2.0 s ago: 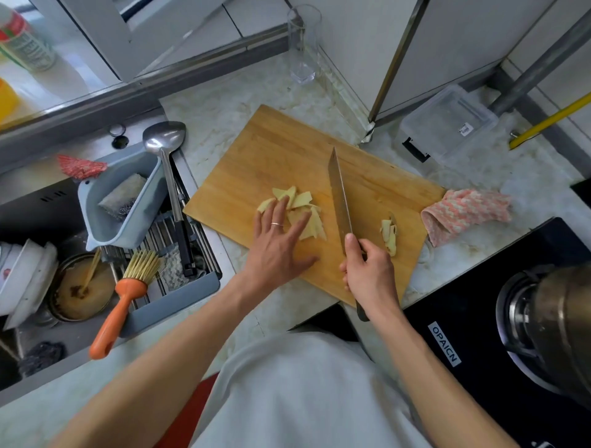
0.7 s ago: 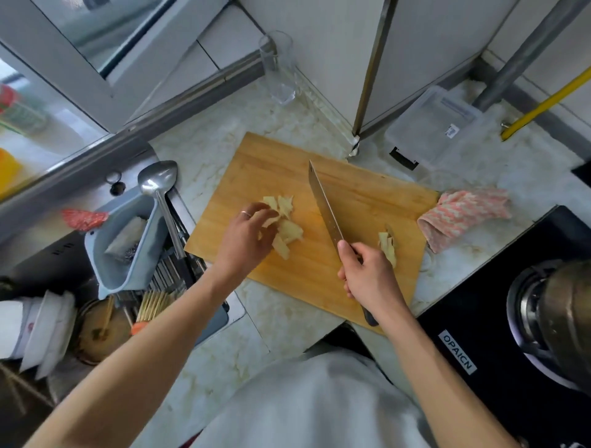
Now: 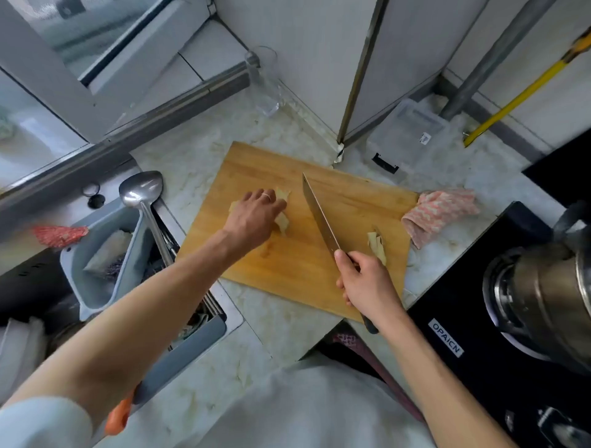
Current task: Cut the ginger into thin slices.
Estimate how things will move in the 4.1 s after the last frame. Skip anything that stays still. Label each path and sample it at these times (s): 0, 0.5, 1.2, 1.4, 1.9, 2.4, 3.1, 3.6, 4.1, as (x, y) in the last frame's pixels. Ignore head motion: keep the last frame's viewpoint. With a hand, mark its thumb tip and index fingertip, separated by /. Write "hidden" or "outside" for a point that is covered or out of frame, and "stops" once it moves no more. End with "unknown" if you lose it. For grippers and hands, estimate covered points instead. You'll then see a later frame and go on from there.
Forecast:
kitchen knife with black handle: (329, 237) (312, 222) (333, 220) (332, 223) (325, 238) (335, 236) (333, 245) (334, 253) (336, 253)
small stack of ginger pieces: hidden hidden hidden (274, 219) (289, 258) (289, 260) (289, 260) (292, 257) (302, 266)
left hand: (273, 217)/(286, 200) (251, 249)/(229, 221) (275, 223)/(261, 209) (267, 221)/(265, 216) (276, 247)/(270, 247) (276, 209)/(273, 215) (290, 255)/(278, 255) (290, 266)/(285, 267) (296, 263)/(288, 265)
right hand: (337, 249)/(337, 273) (318, 232)/(319, 258) (342, 230)/(338, 254) (341, 234)/(338, 258) (335, 249)/(333, 270) (343, 246)/(342, 270) (341, 256)/(337, 275) (344, 263)/(340, 282) (346, 266)/(346, 285)

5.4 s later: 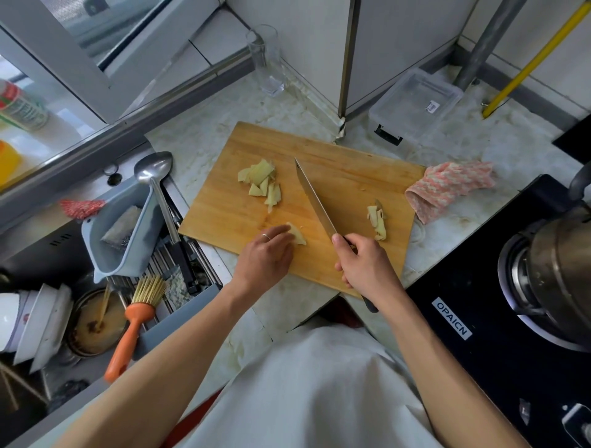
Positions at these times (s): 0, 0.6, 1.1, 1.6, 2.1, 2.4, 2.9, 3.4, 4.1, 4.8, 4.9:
kitchen knife with black handle: (326, 222) (326, 220) (327, 220) (327, 218) (327, 218) (326, 218) (328, 223) (328, 226) (302, 234) (322, 228) (322, 231)
small thin ginger slice: hidden hidden hidden (274, 199) (261, 199) (266, 241) (275, 236) (291, 233) hidden hidden hidden
left hand: (288, 242)/(291, 235) (275, 205)/(269, 213) (282, 208)/(272, 198) (277, 205)/(273, 208) (258, 205)/(259, 204) (260, 248)/(262, 247) (276, 241)/(276, 244) (293, 240)/(295, 249) (283, 240)/(284, 237) (264, 215)/(272, 190) (265, 218)/(271, 201)
right hand: (336, 234)/(337, 254) (335, 230)/(334, 251) (335, 230)/(334, 251) (335, 228)/(334, 250) (336, 229)/(333, 249) (334, 230)/(331, 248) (336, 234)/(335, 255) (338, 239)/(342, 262) (321, 248)/(335, 270) (338, 243)/(347, 265) (339, 246)/(351, 269)

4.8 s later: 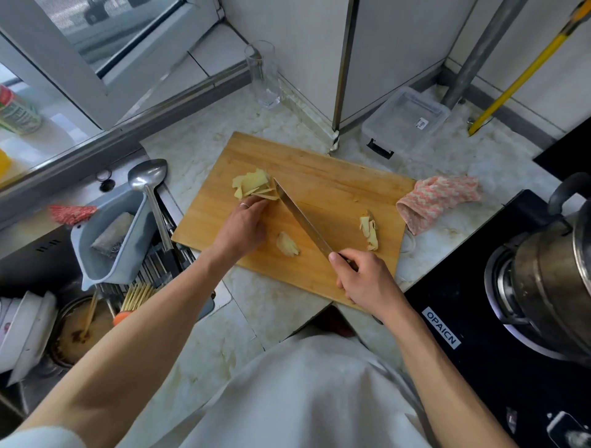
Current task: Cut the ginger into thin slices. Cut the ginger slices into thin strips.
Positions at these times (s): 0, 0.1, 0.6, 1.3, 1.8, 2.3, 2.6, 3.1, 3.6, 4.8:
kitchen knife with black handle: (316, 237) (316, 240) (299, 247) (294, 251) (293, 254) (285, 249) (283, 247) (282, 247) (277, 247) (276, 245)
left hand: (259, 223)/(266, 199) (260, 227)/(266, 210) (283, 256)/(288, 250) (288, 267)/(292, 257) (286, 265)/(291, 258) (285, 265)/(291, 261) (284, 267)/(291, 262) stops
right hand: (332, 252)/(340, 274) (333, 255)/(344, 278) (318, 263)/(324, 277) (307, 269)/(319, 286) (305, 274)/(315, 284) (299, 270)/(313, 283) (295, 269)/(309, 279) (291, 267)/(305, 277) stops

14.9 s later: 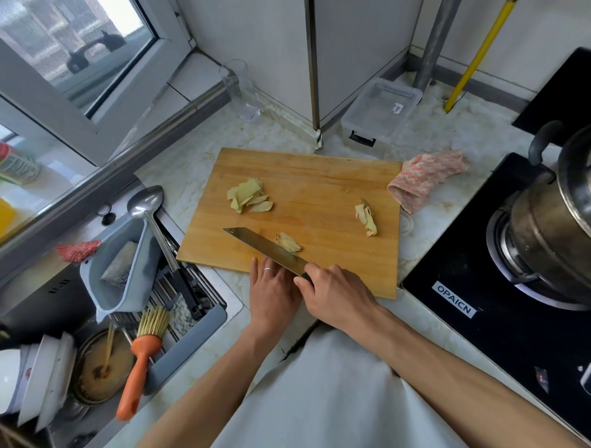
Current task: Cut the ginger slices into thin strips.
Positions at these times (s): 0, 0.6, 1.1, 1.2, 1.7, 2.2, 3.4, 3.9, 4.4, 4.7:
kitchen knife with black handle: (282, 257) (280, 257) (279, 257) (278, 254) (278, 257) (277, 255) (307, 232) (304, 229) (274, 221) (260, 213)
small stack of ginger pieces: (288, 243) (288, 243) (288, 243) (288, 243) (288, 243) (288, 243) (291, 245) (281, 250) (223, 229) (215, 233)
left hand: (291, 278)/(292, 258) (291, 276)/(291, 261) (288, 277)/(292, 262) (287, 275)/(291, 261) (289, 277)/(289, 260) (283, 278)/(285, 265) (283, 253)/(300, 236) (280, 251)/(284, 241) (218, 228)/(219, 225) (212, 223)/(210, 221)
right hand: (295, 274)/(308, 278) (291, 274)/(306, 279) (293, 275)/(309, 283) (289, 274)/(305, 281) (290, 276)/(305, 280) (290, 274)/(305, 280) (323, 249)/(340, 272) (318, 247)/(334, 270) (291, 239)/(309, 260) (278, 230)/(294, 250)

